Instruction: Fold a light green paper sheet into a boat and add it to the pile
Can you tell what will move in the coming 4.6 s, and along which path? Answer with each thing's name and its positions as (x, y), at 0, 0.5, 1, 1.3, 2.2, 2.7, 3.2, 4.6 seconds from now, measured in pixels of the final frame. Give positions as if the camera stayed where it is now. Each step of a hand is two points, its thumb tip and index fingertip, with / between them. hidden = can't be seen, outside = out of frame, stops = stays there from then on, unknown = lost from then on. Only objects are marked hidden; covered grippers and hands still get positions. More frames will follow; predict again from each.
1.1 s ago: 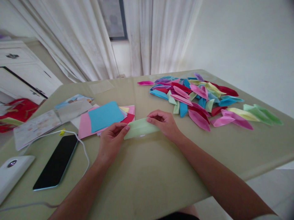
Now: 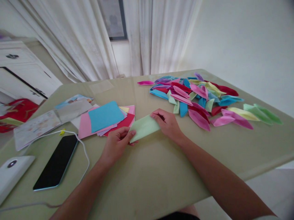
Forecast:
light green folded paper: (144, 128) (143, 126) (142, 126) (142, 120) (133, 115) (133, 116) (136, 115) (134, 116)
left hand: (138, 131)/(136, 132) (136, 130)/(136, 133) (135, 128)/(129, 124) (132, 127)/(130, 123) (139, 133)/(137, 124) (141, 136)/(138, 123) (141, 137)/(139, 125) (141, 134)/(139, 128)
right hand: (151, 115)/(150, 118) (151, 113)/(153, 120) (149, 117)/(151, 113) (141, 134)/(139, 129) (140, 126)/(141, 126) (139, 129)/(140, 129) (139, 128)/(141, 130) (138, 128)/(144, 132)

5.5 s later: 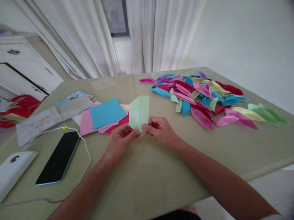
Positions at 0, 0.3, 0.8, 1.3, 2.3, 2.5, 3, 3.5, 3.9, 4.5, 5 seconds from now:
light green folded paper: (139, 114) (138, 113) (137, 137) (142, 142) stops
left hand: (141, 129)/(139, 128) (142, 131)/(139, 130) (132, 124)/(131, 124) (138, 128)/(137, 128) (135, 126)/(135, 129) (136, 127)/(137, 129) (134, 125)/(135, 128) (135, 125)/(134, 128) (136, 126)/(136, 128) (141, 131)/(140, 130) (140, 128)/(140, 127)
right hand: (140, 126)/(148, 131) (141, 124)/(146, 132) (140, 131)/(141, 130) (142, 125)/(144, 127) (144, 132)/(138, 132) (143, 133)/(139, 133) (140, 134)/(139, 129) (146, 132)/(139, 132) (141, 131)/(143, 132) (141, 130)/(144, 133) (141, 130)/(145, 134)

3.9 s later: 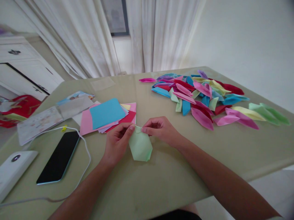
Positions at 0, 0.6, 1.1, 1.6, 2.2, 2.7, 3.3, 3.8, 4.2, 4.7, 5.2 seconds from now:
light green folded paper: (141, 144) (141, 144) (140, 143) (142, 143) (140, 144) (137, 143) (142, 121) (142, 118) (149, 130) (129, 140) (132, 128)
left hand: (136, 126)/(136, 128) (141, 130)/(140, 130) (139, 127)/(140, 127) (141, 129)/(140, 128) (140, 128)/(139, 128) (142, 132)/(139, 130) (131, 122)/(129, 118) (133, 123)/(131, 119) (139, 130)/(133, 122) (133, 129)/(133, 120) (123, 123)/(125, 117)
right hand: (140, 131)/(143, 132) (140, 130)/(144, 133) (141, 130)/(145, 134) (142, 129)/(146, 134) (142, 129)/(143, 133) (142, 127)/(143, 132) (151, 114)/(152, 118) (152, 112)/(153, 115) (151, 112)/(150, 115) (153, 114)/(144, 115) (143, 132)/(140, 117)

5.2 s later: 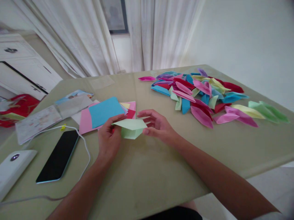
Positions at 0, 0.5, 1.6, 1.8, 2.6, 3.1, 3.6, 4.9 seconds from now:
light green folded paper: (131, 127) (134, 125) (137, 121) (138, 119) (139, 118) (142, 118) (140, 117) (140, 116)
left hand: (122, 122)/(124, 115) (125, 122)/(128, 118) (127, 120)/(128, 119) (129, 122)/(126, 117) (125, 120)/(124, 121) (136, 131)/(132, 119) (135, 130)/(135, 119) (128, 124)/(126, 120)
right hand: (142, 130)/(140, 115) (146, 118)/(142, 114) (154, 109)/(149, 112) (154, 109)/(152, 112) (153, 109)/(150, 114) stops

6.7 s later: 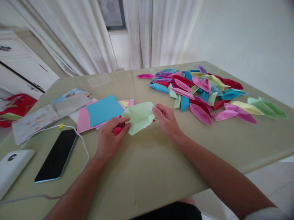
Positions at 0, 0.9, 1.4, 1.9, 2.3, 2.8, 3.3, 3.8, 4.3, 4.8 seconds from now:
left hand: (130, 124)/(129, 120) (129, 125)/(132, 124) (135, 133)/(134, 122) (133, 129)/(132, 120) (132, 130)/(131, 117) (130, 128)/(130, 117) (131, 125)/(126, 115) (129, 122)/(121, 117) (125, 118)/(122, 115) (124, 117)/(121, 114)
right hand: (152, 106)/(152, 117) (149, 110)/(148, 118) (154, 104)/(154, 116) (153, 104)/(153, 115) (153, 105)/(152, 115) (151, 106)/(150, 116) (152, 104)/(150, 119) (154, 103)/(149, 117) (144, 112)/(148, 116) (145, 112)/(148, 118)

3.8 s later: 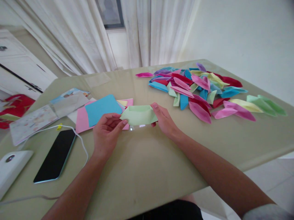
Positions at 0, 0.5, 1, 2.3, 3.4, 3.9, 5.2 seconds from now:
light green folded paper: (139, 115) (138, 116) (137, 117) (137, 111) (137, 109) (137, 113) (132, 131)
left hand: (128, 121)/(120, 117) (124, 117)/(120, 115) (123, 117)/(120, 113) (133, 123)/(129, 121) (131, 121)/(130, 122) (131, 121)/(129, 124) (133, 124)/(131, 115)
right hand: (153, 102)/(148, 116) (143, 111)/(147, 115) (144, 111)/(147, 117) (136, 126)/(137, 122) (137, 122)/(141, 127) (136, 124)/(142, 129) (140, 118)/(139, 118)

